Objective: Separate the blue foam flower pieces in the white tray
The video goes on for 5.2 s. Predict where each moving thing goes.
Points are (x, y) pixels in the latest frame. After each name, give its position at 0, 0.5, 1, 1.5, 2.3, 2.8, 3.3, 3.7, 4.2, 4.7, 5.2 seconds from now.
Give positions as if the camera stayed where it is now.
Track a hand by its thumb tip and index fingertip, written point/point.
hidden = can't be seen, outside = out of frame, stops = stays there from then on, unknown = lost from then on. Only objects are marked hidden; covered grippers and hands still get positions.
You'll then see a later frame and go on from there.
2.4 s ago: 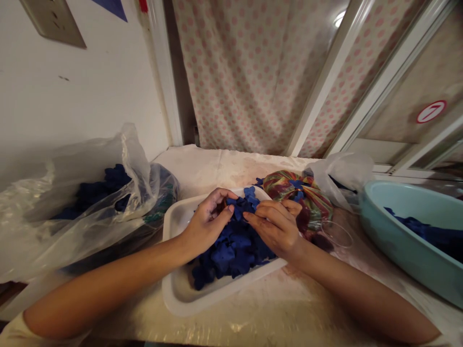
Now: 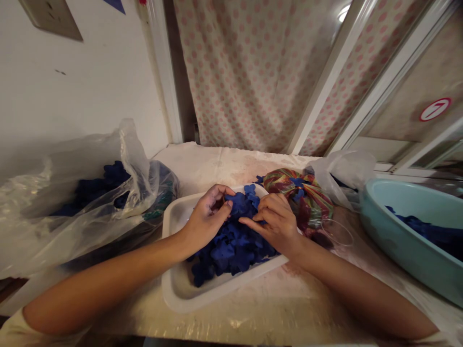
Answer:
stack of blue foam flowers: (236, 204) (226, 193) (238, 203) (238, 204) (240, 212) (240, 213) (240, 211) (239, 210) (237, 211) (235, 210) (240, 212)
left hand: (233, 201)/(234, 197) (224, 193)/(221, 187) (236, 203)/(236, 199) (234, 201)/(235, 196) (243, 218)/(246, 206) (247, 213)/(242, 220) (245, 213)/(243, 214) (247, 213)/(245, 209) (246, 215)/(245, 210) (242, 211)/(241, 204) (247, 216)/(246, 211)
right hand: (243, 221)/(254, 222) (239, 222)/(252, 222) (248, 214)/(242, 209) (244, 218)/(252, 215) (246, 206)/(249, 210) (261, 194)/(262, 206) (243, 210)/(253, 212) (249, 202)/(252, 212) (241, 214)/(251, 216) (249, 199)/(253, 195) (246, 208)/(253, 219)

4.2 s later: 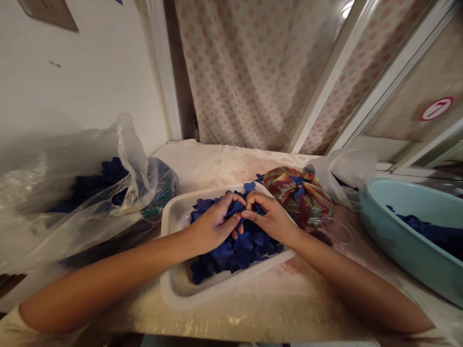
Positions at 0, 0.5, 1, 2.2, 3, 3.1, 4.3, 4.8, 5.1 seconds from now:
blue foam flower piece: hidden hidden hidden (246, 203) (254, 197) (252, 199) hidden hidden hidden
left hand: (245, 213)/(245, 208) (241, 209)/(241, 202) (247, 214)/(246, 209) (240, 209)/(241, 205) (239, 205)/(239, 203) (239, 205)/(239, 203) (243, 215)/(243, 218) (239, 205)/(241, 195) (240, 204)/(243, 199)
right hand: (241, 212)/(251, 214) (249, 197)/(253, 193) (246, 206)/(252, 217) (254, 191)/(255, 196) (259, 186)/(264, 203) (258, 187)/(263, 203) (247, 201)/(245, 189) (261, 187)/(263, 201) (251, 199)/(252, 205)

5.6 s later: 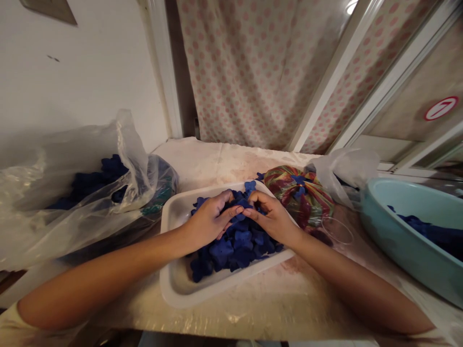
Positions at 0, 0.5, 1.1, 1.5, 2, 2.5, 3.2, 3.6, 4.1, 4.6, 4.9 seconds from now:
left hand: (244, 207)/(233, 213) (245, 206)/(241, 206) (246, 211)/(243, 211) (245, 210)/(238, 213) (250, 218)/(246, 217) (245, 214)/(242, 217) stops
right hand: (243, 209)/(253, 212) (246, 202)/(252, 215) (248, 201)/(252, 211) (255, 193)/(258, 200) (247, 203)/(251, 212) (250, 201)/(242, 195) (246, 202)/(244, 201) (247, 202)/(253, 211) (251, 195)/(257, 207) (256, 190)/(256, 189) (242, 207)/(247, 206)

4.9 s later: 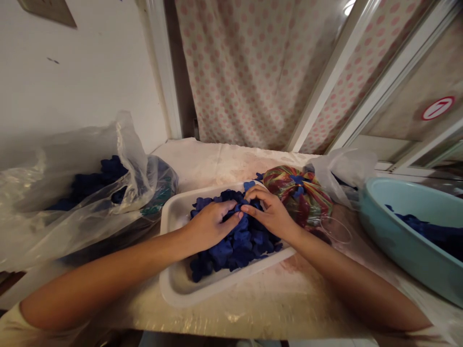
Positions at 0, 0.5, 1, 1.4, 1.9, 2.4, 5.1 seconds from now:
stack of blue foam flowers: (239, 211) (238, 210) (237, 210) (241, 213) (241, 212) (241, 212) (226, 215)
blue foam flower piece: hidden hidden hidden hidden hidden (251, 189) (336, 176)
left hand: (243, 213)/(242, 218) (242, 211)/(240, 217) (242, 211)/(239, 218) (242, 212)/(238, 218) (242, 211)/(239, 218) (242, 211)/(237, 220) (231, 219)/(223, 227)
right hand: (241, 207)/(246, 206) (252, 193)/(260, 205) (257, 189)/(258, 202) (256, 191)/(268, 207) (249, 195)/(250, 198) (256, 190)/(270, 208) (336, 190)/(331, 197)

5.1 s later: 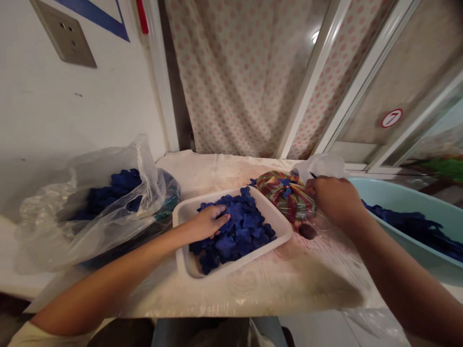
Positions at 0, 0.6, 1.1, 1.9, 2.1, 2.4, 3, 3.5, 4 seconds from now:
left hand: (233, 217)/(227, 224) (227, 214)/(230, 218) (229, 214)/(227, 220) (227, 211)/(227, 216) (226, 211)/(225, 216) (228, 213)/(227, 219) (226, 211)/(228, 213) stops
right hand: (314, 188)/(312, 194) (241, 216)/(231, 211) (244, 216)/(241, 217) (243, 214)/(245, 215) (240, 218)/(238, 208) (244, 218)/(239, 218) (251, 203)/(256, 212) (247, 203)/(245, 205) (248, 203)/(245, 204)

